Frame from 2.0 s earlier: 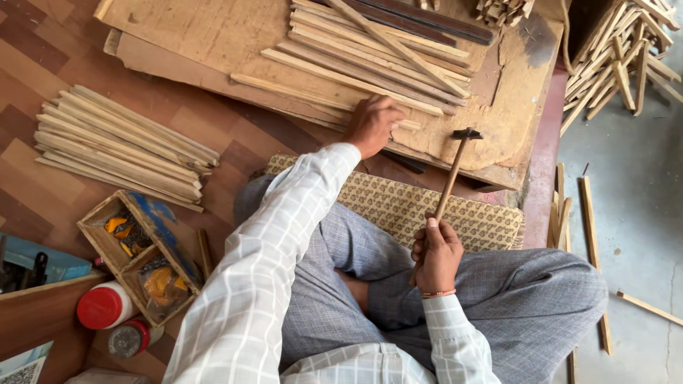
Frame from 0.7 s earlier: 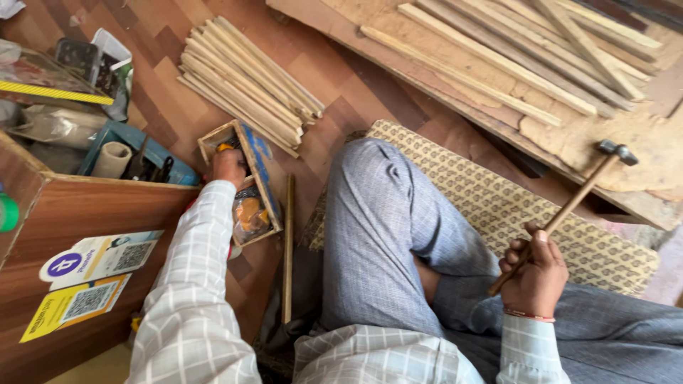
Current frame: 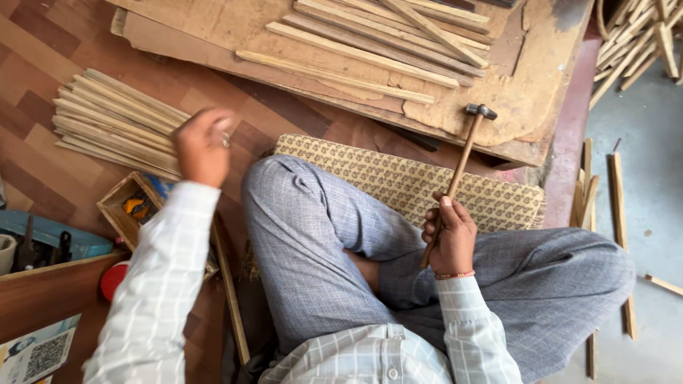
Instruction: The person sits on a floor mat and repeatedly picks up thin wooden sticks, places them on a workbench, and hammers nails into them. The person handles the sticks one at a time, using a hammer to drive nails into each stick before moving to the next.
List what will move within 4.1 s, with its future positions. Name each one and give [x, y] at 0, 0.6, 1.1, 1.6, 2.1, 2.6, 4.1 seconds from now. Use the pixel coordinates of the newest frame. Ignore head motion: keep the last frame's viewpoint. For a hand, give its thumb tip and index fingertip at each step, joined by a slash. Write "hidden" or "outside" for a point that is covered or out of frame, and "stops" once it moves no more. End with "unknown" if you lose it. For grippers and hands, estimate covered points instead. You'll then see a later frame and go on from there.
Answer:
small hammer with wooden handle: [455, 181] [451, 183] [451, 183] [451, 183] [447, 171] [457, 163] [461, 175]
left hand: [220, 125]/[227, 115] [429, 94]/[429, 93] [429, 98]/[428, 97] [428, 98]/[430, 97] [429, 103]/[430, 99] [433, 102]/[430, 103] unknown
right hand: [448, 199]/[436, 195] [442, 202]/[430, 197] [442, 202]/[431, 198] [441, 203]/[430, 198] [442, 202]/[451, 192] [450, 201]/[460, 188] [448, 197]/[441, 196]

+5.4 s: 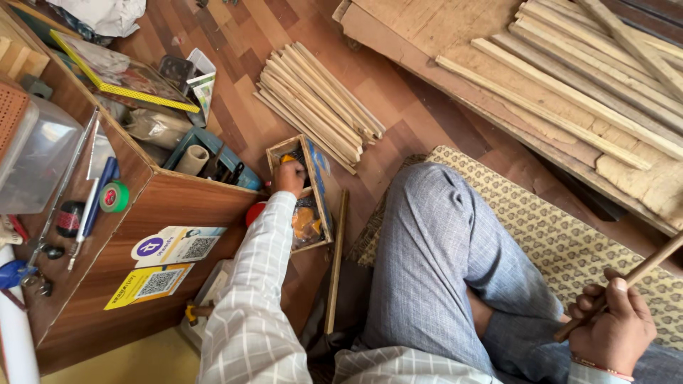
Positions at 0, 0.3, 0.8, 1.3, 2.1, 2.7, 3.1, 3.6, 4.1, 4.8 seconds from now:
small hammer with wooden handle: [644, 269] [639, 257] [617, 263] [610, 261] [620, 254] [618, 249] [636, 256] [636, 247] [660, 255] [661, 268]
thin pale wooden stick: [540, 112] [540, 112] [540, 112] [525, 102] [519, 103] [516, 101] [520, 103] [515, 103] [518, 106] [626, 60]
left hand: [304, 170]/[303, 166] [306, 145]/[309, 144] [611, 148]/[607, 152] [625, 161]/[623, 158] [629, 164]/[625, 163] [633, 165]/[627, 166] [627, 168]/[628, 164] [618, 165]/[625, 157] [611, 161]/[631, 159] [520, 106]/[531, 106]
right hand: [619, 281]/[606, 272] [606, 279]/[596, 272] [594, 277]/[584, 267] [589, 277]/[576, 265] [588, 276]/[584, 267] [597, 283]/[613, 277] [604, 284]/[620, 279] [609, 281]/[625, 277] [617, 285]/[623, 278] [634, 284]/[618, 274]

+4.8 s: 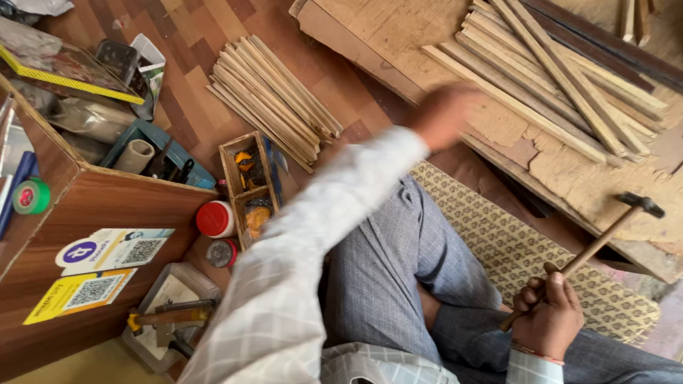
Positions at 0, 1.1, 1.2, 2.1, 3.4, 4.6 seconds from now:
small hammer with wooden handle: [582, 259] [561, 261] [557, 262] [553, 262] [543, 253] [540, 253]
thin greyish wooden stick: hidden [439, 108] [461, 99] [465, 114] [465, 114] [450, 108]
left hand: [467, 111]/[476, 111] [508, 153]/[519, 150] [533, 162]/[540, 158] [252, 164]/[255, 159] [415, 133]/[419, 127] [551, 166]/[549, 165]
right hand: [560, 274]/[548, 266] [547, 272]/[534, 261] [543, 273]/[531, 261] [548, 270]/[531, 261] [529, 268]/[514, 257] [525, 270]/[511, 259]

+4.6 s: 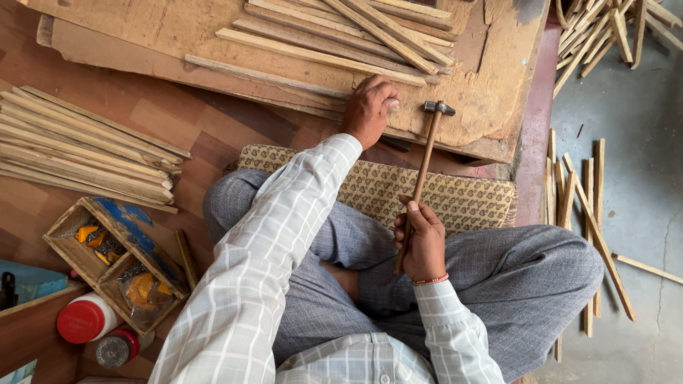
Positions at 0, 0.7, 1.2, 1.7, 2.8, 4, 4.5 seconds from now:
small hammer with wooden handle: [419, 183] [425, 173] [425, 177] [417, 181] [439, 181] [435, 183] [427, 185]
thin greyish wooden stick: [288, 82] [292, 81] [293, 81] [291, 83] hidden [306, 83] [306, 83]
right hand: [414, 204]/[401, 199] [420, 211]/[429, 198] [418, 212]/[426, 204] [416, 212]/[421, 208] [428, 202]/[421, 196] [426, 202]/[417, 197] [419, 203]/[409, 197]

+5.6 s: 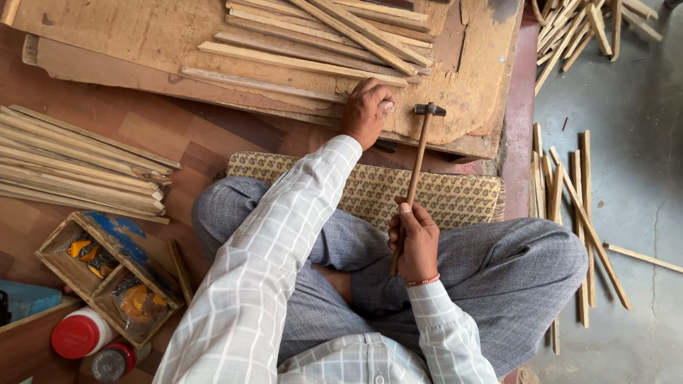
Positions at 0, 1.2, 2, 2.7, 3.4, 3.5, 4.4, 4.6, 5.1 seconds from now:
small hammer with wooden handle: [413, 187] [425, 174] [423, 179] [420, 181] [430, 173] [430, 173] [428, 177] stops
thin greyish wooden stick: [283, 89] [285, 88] [284, 90] [287, 89] [345, 29] stops
thin tan wooden stick: hidden hidden hidden hidden hidden hidden [130, 127] [200, 105] [296, 69]
left hand: [389, 103]/[388, 104] [395, 106]/[394, 105] [390, 106]/[392, 99] [382, 106]/[390, 103] [259, 97]/[265, 77] [187, 123]/[189, 104] [228, 95]/[225, 87] [278, 89]/[281, 81] [391, 95]/[393, 94]
right hand: [406, 205]/[396, 199] [417, 209]/[424, 200] [413, 206]/[412, 205] [411, 207]/[406, 202] [422, 197]/[415, 194] [421, 197]/[414, 193] [420, 199]/[413, 194] [417, 199]/[411, 196] [415, 200]/[408, 193]

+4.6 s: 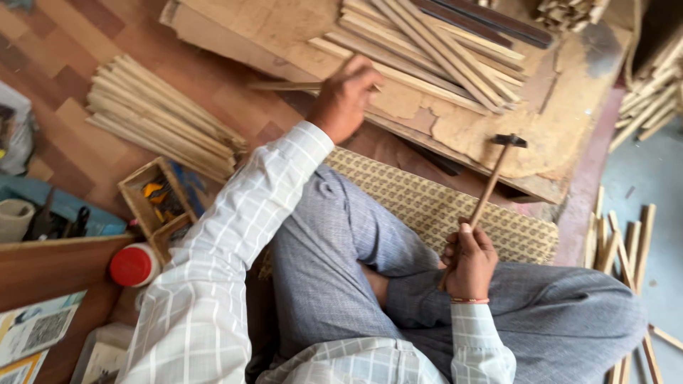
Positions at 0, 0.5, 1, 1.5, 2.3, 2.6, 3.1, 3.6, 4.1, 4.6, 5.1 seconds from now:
thin tan wooden stick: [313, 86] [386, 78] [381, 94] [386, 98] [386, 98] [386, 98] [382, 94] [376, 93] stops
left hand: [370, 91]/[376, 85] [463, 123]/[465, 122] [457, 128]/[476, 119] [169, 169]/[170, 162] [172, 196]/[170, 192] [185, 159]/[178, 151] [465, 120]/[468, 120] [465, 126]/[464, 125] stops
right hand: [467, 226]/[461, 222] [465, 226]/[458, 218] [466, 225]/[458, 217] [475, 222]/[463, 218] [466, 227]/[456, 220] [462, 228]/[454, 221] [459, 228]/[450, 221] [455, 229]/[446, 221] [457, 228]/[450, 223] [463, 231]/[471, 222] [462, 229]/[467, 223]

